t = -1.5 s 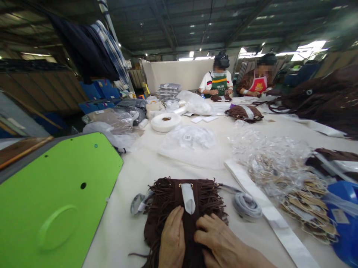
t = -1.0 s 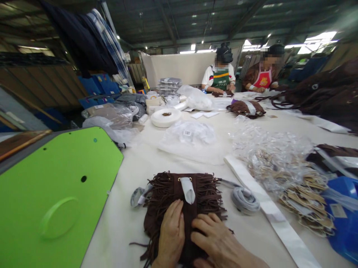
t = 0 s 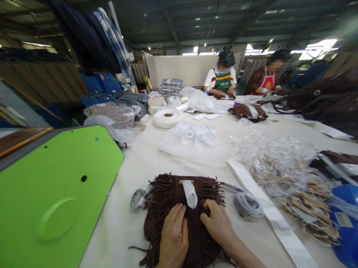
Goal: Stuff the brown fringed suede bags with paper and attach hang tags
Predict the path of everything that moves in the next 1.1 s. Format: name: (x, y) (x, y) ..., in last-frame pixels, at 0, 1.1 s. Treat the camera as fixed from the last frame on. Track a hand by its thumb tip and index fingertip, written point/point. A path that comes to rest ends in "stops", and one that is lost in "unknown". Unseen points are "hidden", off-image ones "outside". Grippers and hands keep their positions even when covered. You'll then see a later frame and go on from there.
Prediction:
right hand: (206, 214)/(203, 213) outside

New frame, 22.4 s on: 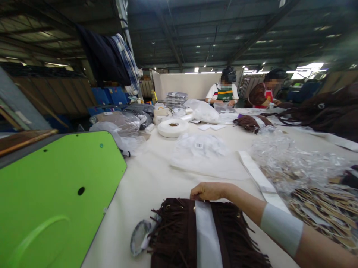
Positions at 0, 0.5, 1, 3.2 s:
brown fringed suede bag: (204, 237) (202, 245) outside outside
translucent white paper strip: (207, 235) (204, 243) outside outside
right hand: (199, 200)/(192, 207) (197, 198)/(191, 201) (210, 233)/(199, 222) outside

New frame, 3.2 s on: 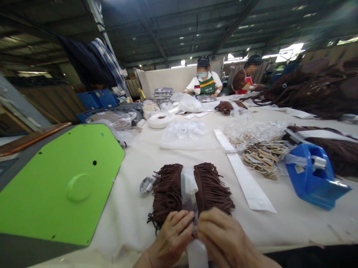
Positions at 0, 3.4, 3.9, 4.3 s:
brown fringed suede bag: (189, 195) (195, 200) (190, 200) (189, 200)
translucent white paper strip: (191, 208) (192, 210) (188, 200) (188, 212)
left hand: (192, 235)/(194, 227) (183, 238)/(197, 227) (188, 225)/(190, 221) (185, 229)/(195, 227)

